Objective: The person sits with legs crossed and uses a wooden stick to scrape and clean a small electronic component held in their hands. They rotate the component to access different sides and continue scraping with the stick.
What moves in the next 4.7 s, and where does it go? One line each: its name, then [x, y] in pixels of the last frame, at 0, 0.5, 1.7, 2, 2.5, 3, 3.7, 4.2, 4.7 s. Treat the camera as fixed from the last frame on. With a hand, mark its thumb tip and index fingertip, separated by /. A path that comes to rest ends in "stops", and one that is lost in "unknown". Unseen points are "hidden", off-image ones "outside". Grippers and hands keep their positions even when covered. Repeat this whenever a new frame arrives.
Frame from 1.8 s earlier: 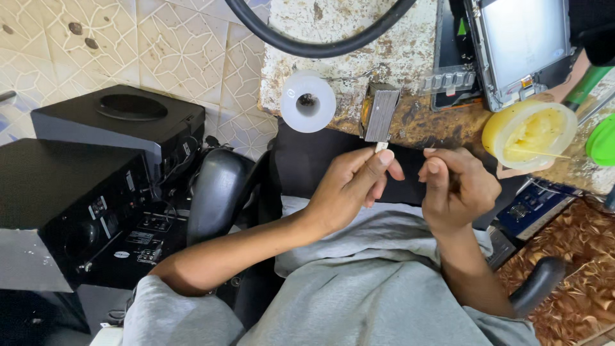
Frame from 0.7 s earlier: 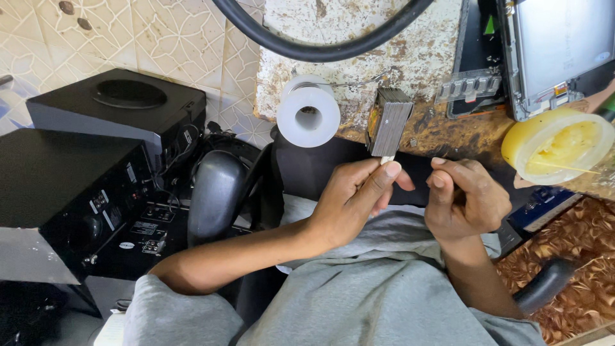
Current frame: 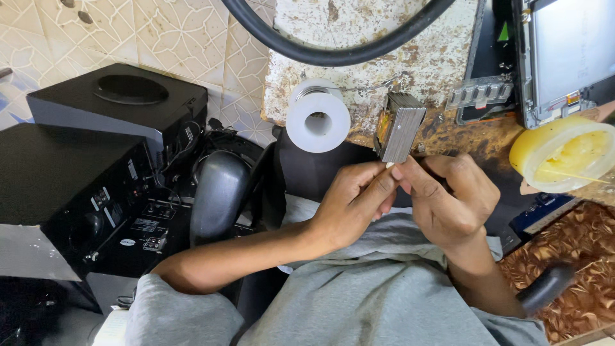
small cream connector with stick-like stub: [390, 165] hidden hidden hidden hidden [396, 168] [406, 161] [410, 170] [411, 171]
left hand: [399, 166]/[395, 205] [393, 170]/[404, 189] [390, 168]/[403, 186] [393, 165]/[400, 189] [394, 163]/[403, 189] [393, 164]/[407, 184] [402, 169]/[415, 180] [412, 175]/[404, 199] [413, 181]/[414, 183]
right hand: [417, 159]/[390, 152] [418, 169]/[409, 159] [415, 159]/[411, 150] [414, 159]/[411, 149] [418, 161]/[421, 147] [425, 163]/[446, 166] [423, 162]/[438, 163] [428, 161]/[431, 154] [428, 159]/[432, 151]

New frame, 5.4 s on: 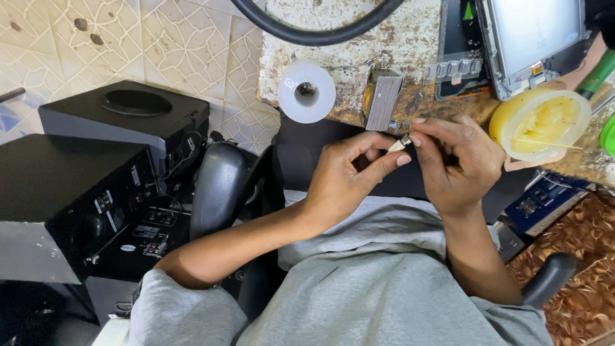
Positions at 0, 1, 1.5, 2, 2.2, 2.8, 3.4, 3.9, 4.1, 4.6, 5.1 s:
small cream connector with stick-like stub: [399, 145] [394, 153] [389, 147] [391, 146] [390, 145] [387, 143] [383, 153] [392, 146] [392, 145] [392, 141] [394, 139]
left hand: [404, 155]/[401, 151] [385, 157]/[410, 155] [372, 146]/[396, 138] [363, 125]/[360, 152] [362, 125]/[361, 151] [361, 124]/[361, 148] [376, 131]/[384, 144] [382, 136]/[380, 156] [385, 140]/[383, 154] [390, 138]/[391, 149] [399, 137]/[398, 147]
right hand: [410, 127]/[416, 118] [406, 196]/[390, 196] [393, 154]/[386, 187] [392, 151]/[373, 164] [392, 150]/[373, 162] [387, 142]/[373, 167] [388, 142]/[376, 167] [392, 145]/[376, 169] [391, 143]/[377, 176] [395, 142]/[383, 180] [398, 141]/[380, 173]

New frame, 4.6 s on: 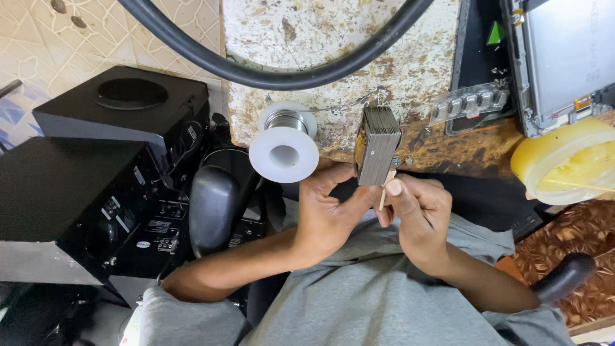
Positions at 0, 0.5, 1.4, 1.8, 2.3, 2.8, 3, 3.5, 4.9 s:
small cream connector with stick-like stub: [388, 180] [390, 180] [370, 200] [360, 211] [375, 180] [374, 186] [379, 179] [381, 178] [377, 183]
grey laminated transformer: [377, 146] [377, 146] [380, 156] [366, 156] stops
left hand: [385, 179]/[386, 195] [395, 181]/[393, 193] [371, 178]/[365, 198] [366, 183]/[342, 209] [368, 181]/[377, 184] [375, 180]/[368, 199] [374, 179]/[369, 194] [389, 182]/[378, 202] [380, 182]/[363, 209]
right hand: [392, 181]/[379, 218] [395, 180]/[375, 212] [372, 202]/[380, 154] [359, 196]/[357, 156] [415, 179]/[408, 164] [378, 209]/[377, 203] [367, 195]/[363, 223] [375, 191]/[379, 229] [401, 183]/[397, 169]

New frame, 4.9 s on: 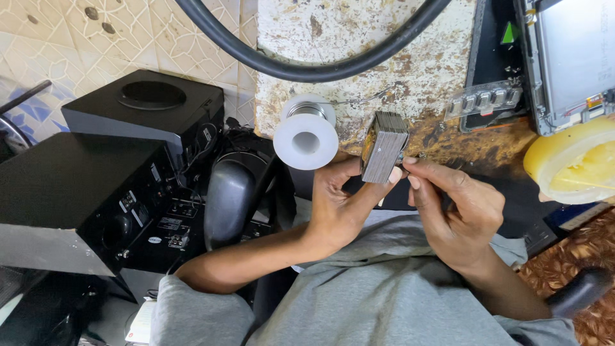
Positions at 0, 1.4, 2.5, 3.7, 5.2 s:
small cream connector with stick-like stub: [395, 173] hidden hidden hidden [385, 183]
left hand: [398, 171]/[380, 199] [368, 178]/[375, 184] [369, 181]/[369, 196] [378, 180]/[384, 198] [378, 181]/[390, 199]
right hand: [416, 177]/[413, 163] [417, 175]/[400, 168] [399, 163]/[411, 172] [395, 163]/[410, 176] [399, 168]/[416, 176]

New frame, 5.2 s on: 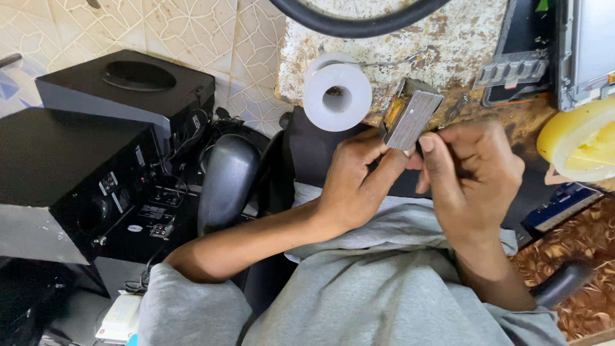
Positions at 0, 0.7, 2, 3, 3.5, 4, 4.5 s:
small cream connector with stick-like stub: [410, 152] hidden [419, 149] [400, 165] [391, 173] [388, 175] hidden
left hand: [406, 148]/[413, 170] [400, 152]/[417, 163] [415, 152]/[399, 169] [415, 146]/[424, 179] [404, 144]/[402, 172] [388, 152]/[382, 170] [398, 150]/[384, 170]
right hand: [427, 136]/[443, 146] [460, 133]/[458, 145] [428, 159]/[413, 147] [419, 144]/[423, 178] [421, 144]/[427, 178] [421, 146]/[425, 176] [425, 151]/[418, 161]

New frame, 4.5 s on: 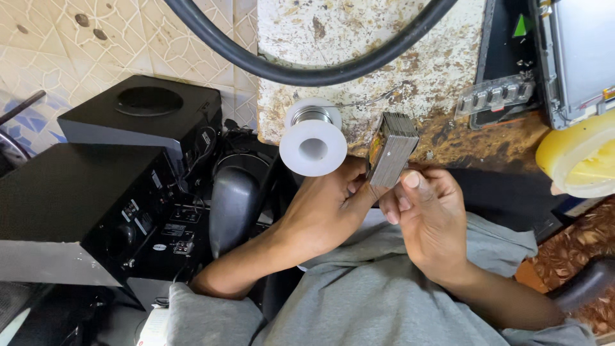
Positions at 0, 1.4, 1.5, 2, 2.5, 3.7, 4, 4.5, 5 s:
small cream connector with stick-like stub: hidden [382, 200] [382, 199] [380, 199] hidden [397, 179] stops
left hand: [382, 180]/[372, 198] [378, 184]/[385, 195] [379, 183]/[387, 196] [376, 182]/[380, 194] [375, 179]/[375, 194] [391, 185]/[377, 200] [391, 186]/[382, 199] [396, 172]/[364, 204] [396, 169]/[368, 207]
right hand: [410, 178]/[407, 185] [408, 179]/[408, 191] [409, 180]/[407, 186] [408, 179]/[407, 192] [407, 177]/[412, 202] [400, 190]/[391, 181] [402, 187]/[397, 198] [396, 185]/[396, 196] [401, 181]/[389, 194]

